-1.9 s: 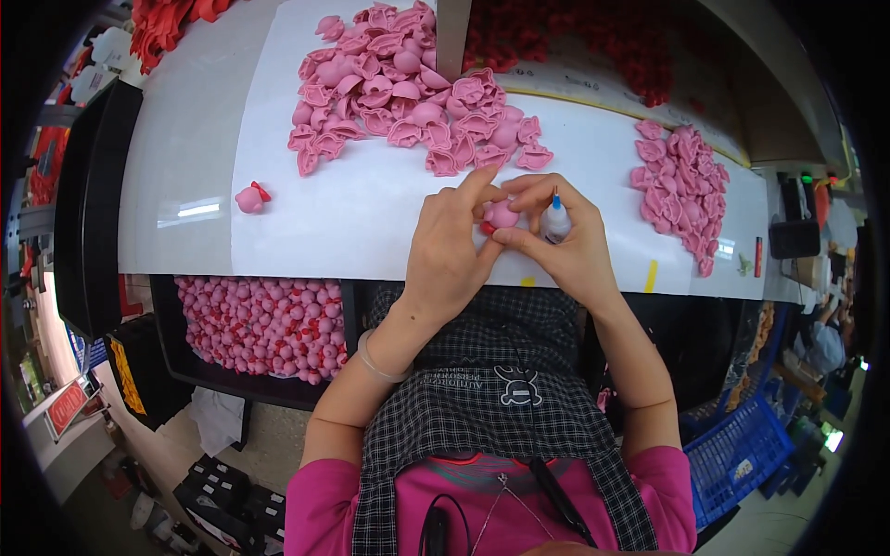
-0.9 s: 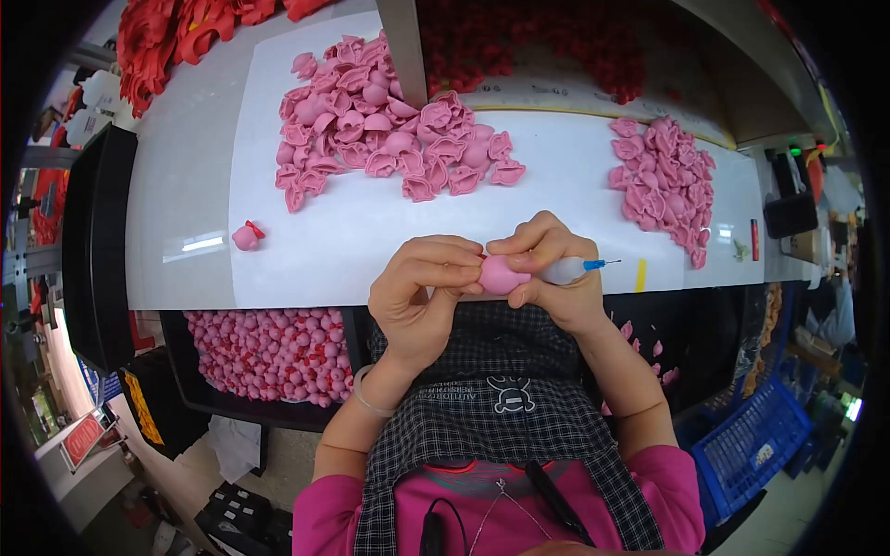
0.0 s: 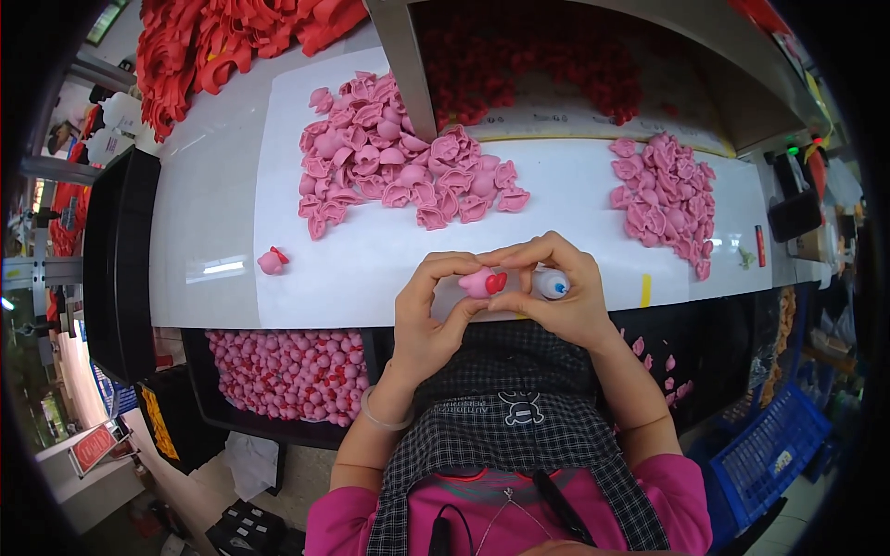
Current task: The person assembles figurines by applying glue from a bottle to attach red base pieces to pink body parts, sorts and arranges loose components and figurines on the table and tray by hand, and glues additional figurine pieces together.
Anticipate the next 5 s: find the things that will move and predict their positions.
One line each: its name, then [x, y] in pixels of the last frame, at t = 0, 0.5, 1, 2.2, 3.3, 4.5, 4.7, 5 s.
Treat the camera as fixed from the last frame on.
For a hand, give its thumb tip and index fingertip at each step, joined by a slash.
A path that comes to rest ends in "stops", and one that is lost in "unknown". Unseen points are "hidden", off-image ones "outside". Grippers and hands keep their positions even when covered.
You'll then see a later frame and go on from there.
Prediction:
glue bottle with blue nozzle: [551, 284] [548, 278] [554, 287] [563, 292] [572, 222] [583, 238] [587, 241] [582, 250]
pink figurine with red feet: [483, 284] [482, 276] [476, 279] [480, 279] [465, 282] [431, 286] [401, 278] [317, 258]
left hand: [483, 298]/[476, 266] [488, 292]/[466, 258] [495, 301]/[477, 260] [502, 300]/[473, 260] [491, 294]/[476, 270] [460, 297]/[428, 271] [419, 284]/[391, 265] [343, 261]/[312, 246]
right hand: [491, 311]/[500, 266] [489, 291]/[517, 245] [495, 292]/[521, 241] [502, 295]/[536, 239] [514, 218]/[527, 195] [565, 231]/[565, 211] [564, 233]/[564, 213] [554, 242]/[555, 222]

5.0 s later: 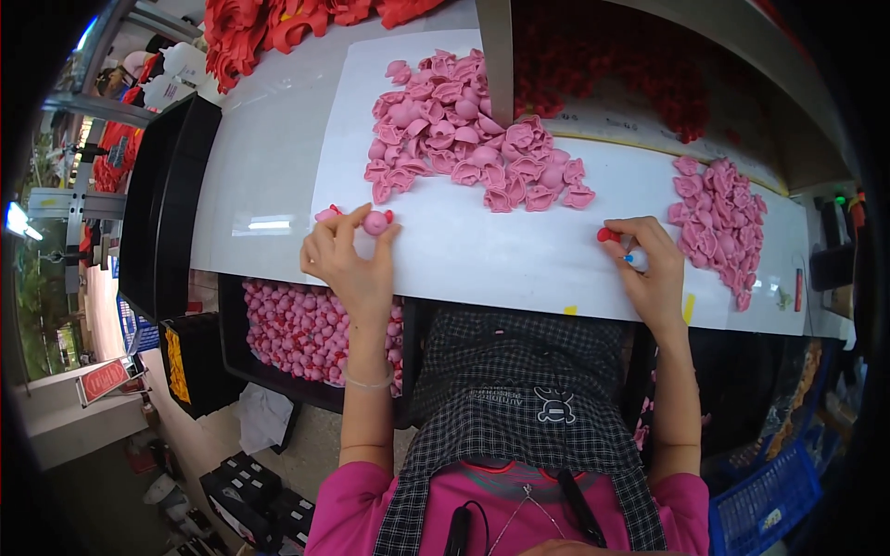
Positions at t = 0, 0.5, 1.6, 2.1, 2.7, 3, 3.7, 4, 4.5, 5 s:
glue bottle with blue nozzle: [637, 259] [638, 264] [593, 279] [609, 234] [593, 247] [590, 244] [619, 250] [611, 259] [702, 180] [631, 218]
red figurine base piece: [608, 235] [596, 243] [546, 257] [547, 263] [546, 263] [545, 263] [545, 262] [545, 261] [543, 263] [551, 266]
pink figurine half shell: hidden [428, 203] [536, 249] [545, 248] [546, 246] [542, 246] [546, 246] [546, 246] [545, 248] [552, 251]
left hand: [402, 230]/[374, 210] [431, 217]/[424, 203] [535, 259]/[540, 238] [547, 275]/[535, 203] [552, 273]/[527, 197] stops
right hand: [611, 246]/[615, 226] [596, 257]/[596, 233] [561, 273]/[558, 245] [592, 246]/[600, 222] [566, 262]/[584, 234] [561, 262]/[578, 232] [591, 255]/[613, 234] [587, 268]/[607, 246] [683, 182]/[689, 166] [613, 225]/[616, 204]

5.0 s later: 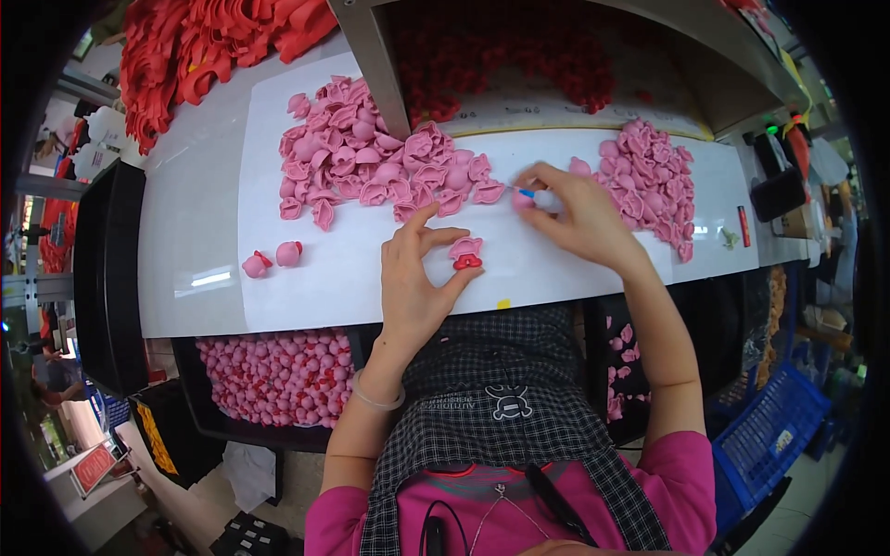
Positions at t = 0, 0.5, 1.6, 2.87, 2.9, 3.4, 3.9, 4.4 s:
glue bottle with blue nozzle: [547, 200] [558, 220] [543, 255] [527, 241] [527, 241] [525, 239] [524, 237] [501, 259]
red figurine base piece: [473, 266] [482, 266] hidden [484, 247] [483, 246] [480, 242] [461, 257] [450, 273]
pink figurine half shell: [472, 250] [481, 252] [488, 266] [464, 260] [464, 260] [461, 253] [472, 259] [456, 264]
pink domed figurine half: [523, 200] [530, 227] [491, 258] [465, 253] [465, 254] [461, 248] [473, 252] [459, 259]
right hand: [529, 211]/[529, 190] [532, 243]/[539, 212] [488, 283]/[505, 255] [482, 254]/[494, 232] [483, 254]/[495, 232] [482, 248]/[499, 221] [484, 249]/[489, 224] [462, 266]/[474, 241]

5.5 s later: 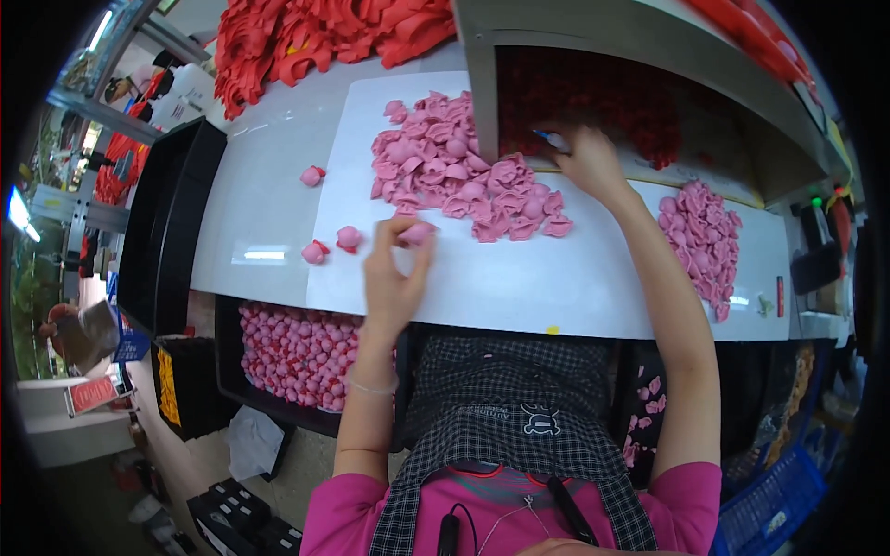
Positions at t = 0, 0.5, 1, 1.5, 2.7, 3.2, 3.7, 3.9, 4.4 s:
glue bottle with blue nozzle: [558, 140] [606, 220] [570, 284] [578, 293] [569, 298] [565, 283] [569, 269] stops
pink figurine half shell: [416, 234] [494, 272] [518, 292] [519, 294] [519, 291] [521, 265] stops
red figurine base piece: hidden [574, 216] [533, 285] [537, 292] [533, 289] [522, 278] stops
left hand: [430, 241]/[420, 227] [502, 286]/[503, 268] [515, 300]/[517, 282] [513, 305]/[508, 291] [516, 298]/[509, 283] [490, 272]/[500, 247] [525, 293]/[503, 228] stops
right hand: [551, 148]/[547, 126] [581, 223]/[577, 208] [526, 310]/[530, 279] [537, 302]/[533, 281] [527, 310]/[533, 279] [542, 289]/[545, 257] [553, 273]/[566, 255] [544, 276]/[558, 260] [538, 279]/[555, 258]

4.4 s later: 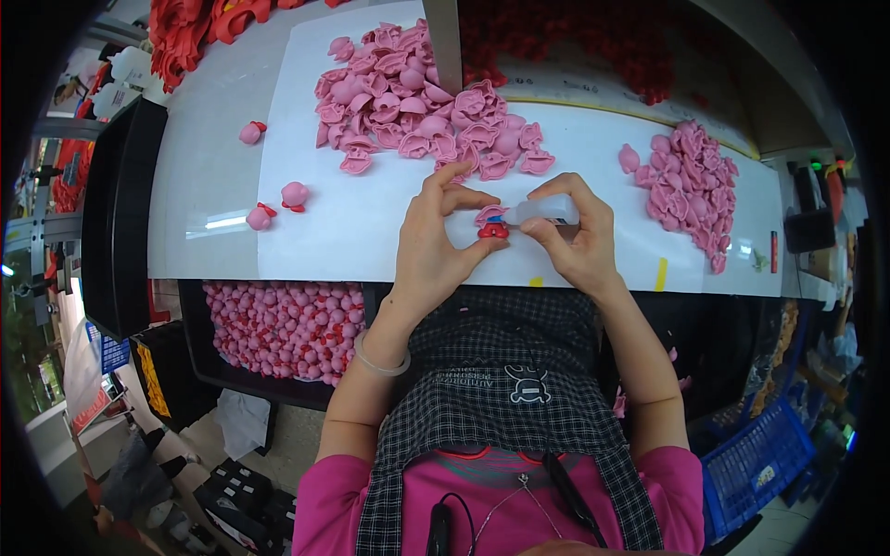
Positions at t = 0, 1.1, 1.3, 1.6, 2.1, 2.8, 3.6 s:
glue bottle with blue nozzle: [545, 211] [573, 237] [611, 186] [633, 164] [609, 201] [547, 221] [579, 239]
pink figurine half shell: [491, 214] [495, 214] [493, 217] [497, 219] [498, 217] [495, 227] [513, 252]
pink domed figurine half: [629, 158] [629, 158] [616, 165] [597, 175] [564, 192] [494, 222] [515, 244]
left hand: [499, 241]/[467, 167] [504, 238]/[468, 164] [497, 239]/[466, 167] [500, 241]/[475, 168] [503, 242]/[478, 166] [499, 238]/[480, 169] [500, 255]/[486, 257]
right hand: [516, 226]/[535, 200] [552, 243]/[572, 214] [606, 193]/[613, 166] [630, 172]/[634, 155] [571, 208]/[572, 185] [508, 236]/[508, 208] [529, 258]/[534, 238]

